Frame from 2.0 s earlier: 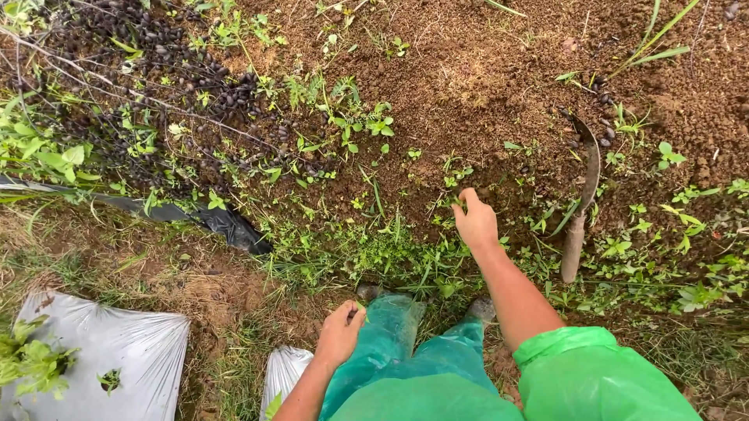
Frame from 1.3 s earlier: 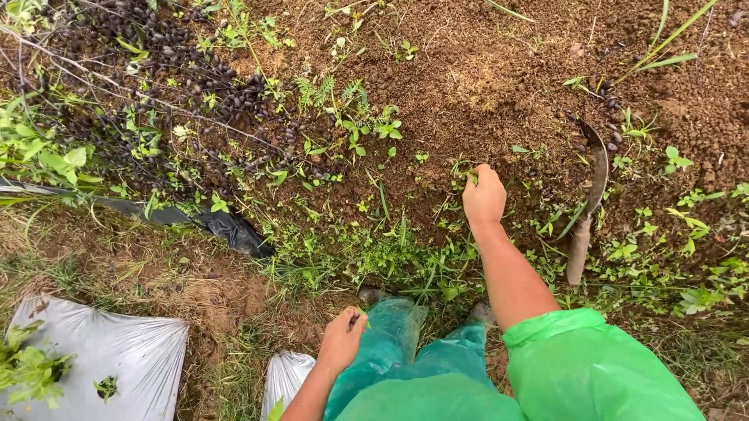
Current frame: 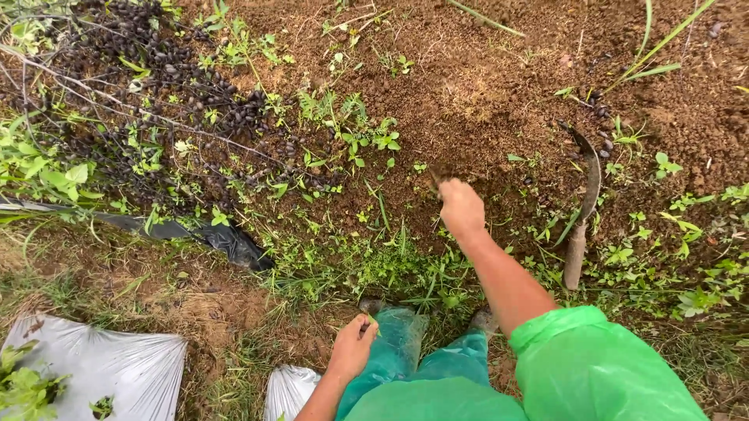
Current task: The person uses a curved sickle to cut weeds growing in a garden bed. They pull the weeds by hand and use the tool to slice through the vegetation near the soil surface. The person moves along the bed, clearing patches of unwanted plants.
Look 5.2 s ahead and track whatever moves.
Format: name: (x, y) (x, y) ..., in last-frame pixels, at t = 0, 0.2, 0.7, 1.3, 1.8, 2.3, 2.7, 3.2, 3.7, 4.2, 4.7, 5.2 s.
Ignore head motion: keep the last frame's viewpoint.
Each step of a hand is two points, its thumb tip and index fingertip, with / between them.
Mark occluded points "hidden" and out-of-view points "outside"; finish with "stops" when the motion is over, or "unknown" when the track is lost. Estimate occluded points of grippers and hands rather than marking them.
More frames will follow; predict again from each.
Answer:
small bunch of green weeds: (438, 184) (480, 194) (532, 191) (654, 171) (644, 158) (622, 141) (634, 173) (634, 183) (588, 225) (547, 231) (556, 214) (548, 246)
left hand: (376, 320)/(375, 332) (378, 317)/(379, 330) (388, 318)/(387, 332) (487, 328)/(481, 341) (535, 326)/(531, 338) (513, 334)/(513, 345) (522, 335)/(519, 349) (509, 339)/(506, 351) (501, 341)/(500, 350) (464, 348)/(461, 356) (435, 343)/(435, 356) (411, 344)/(408, 359)
right hand: (448, 195)/(444, 196) (486, 191)/(486, 192) (535, 193)/(537, 188) (653, 175)/(658, 166) (650, 177)/(642, 175) (621, 147)/(627, 136) (634, 186)/(629, 184) (640, 197)/(638, 190) (589, 235)/(592, 228) (557, 239)/(548, 234) (543, 211)/(557, 225) (538, 252)/(548, 251)

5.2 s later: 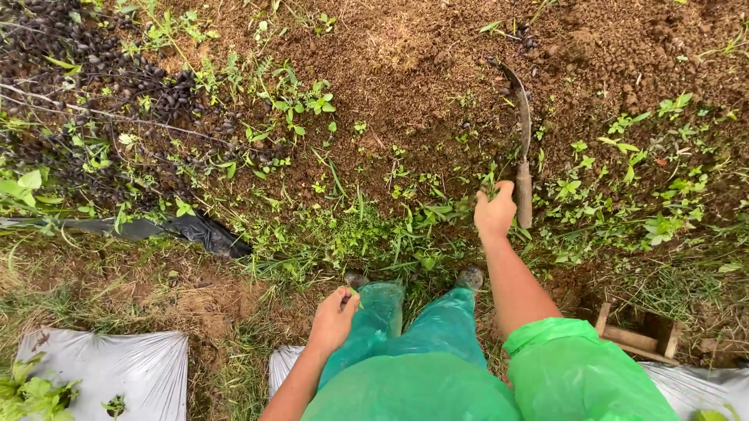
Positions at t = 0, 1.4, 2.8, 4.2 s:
small bunch of green weeds: (489, 185) (441, 207) hidden hidden
left hand: (357, 295)/(354, 310) (344, 296)/(340, 308) (319, 290)/(314, 302) (367, 280)/(364, 291)
right hand: (481, 193)/(490, 190) (422, 217)/(435, 217) (387, 223)/(408, 223) (392, 218)/(388, 225)

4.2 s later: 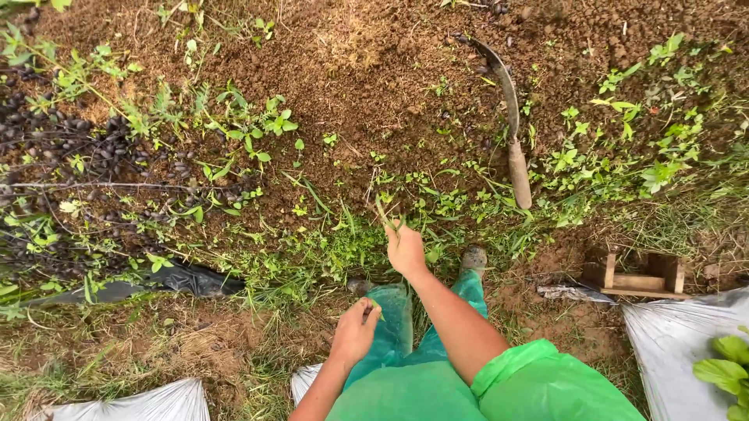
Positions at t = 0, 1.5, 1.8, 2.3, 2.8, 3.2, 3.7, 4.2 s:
curved sickle with wooden handle: (513, 122) (503, 119) (494, 110) (376, 208) (376, 207) (411, 249) (449, 295) (487, 296)
thin brown stick: (383, 215) (322, 222) (314, 224) (323, 224) (341, 231) (352, 251) (380, 296) (402, 311)
left hand: (377, 306)/(376, 318) (324, 247)/(332, 256) (317, 246)/(328, 255) (323, 245)/(332, 253) (339, 257)/(347, 264) (357, 278)/(366, 294) (375, 320)/(380, 336) (393, 345)/(399, 356)
right hand: (388, 229)/(385, 237) (486, 192)/(503, 184) (474, 187)/(498, 179) (422, 239)/(424, 236) (420, 244)/(419, 237) (449, 284)/(453, 272) (529, 309)/(528, 314) (535, 312)/(551, 314)

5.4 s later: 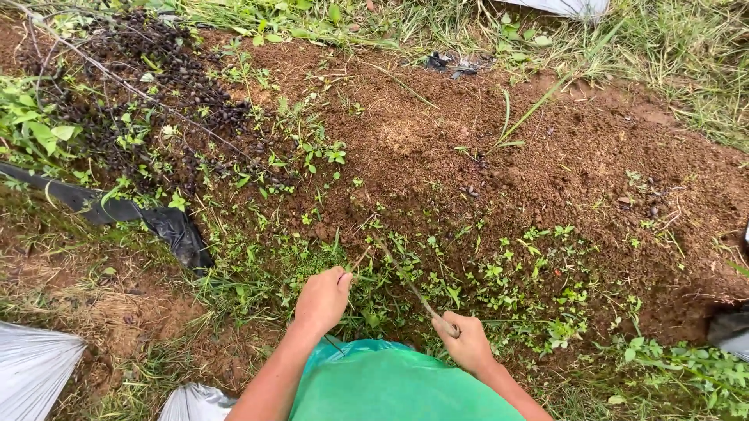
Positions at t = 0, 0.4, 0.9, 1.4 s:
curved sickle with wooden handle: (418, 295) (429, 293) (405, 302) (366, 332)
thin brown stick: (362, 257) (370, 261) (348, 280) (321, 306)
left hand: (349, 275)/(349, 290) (354, 281)/(359, 294) (335, 306)/(337, 300) (314, 328)/(311, 345)
right hand: (433, 321)/(451, 339) (447, 327)/(451, 340) (426, 338)/(443, 353) (392, 342)/(413, 351)

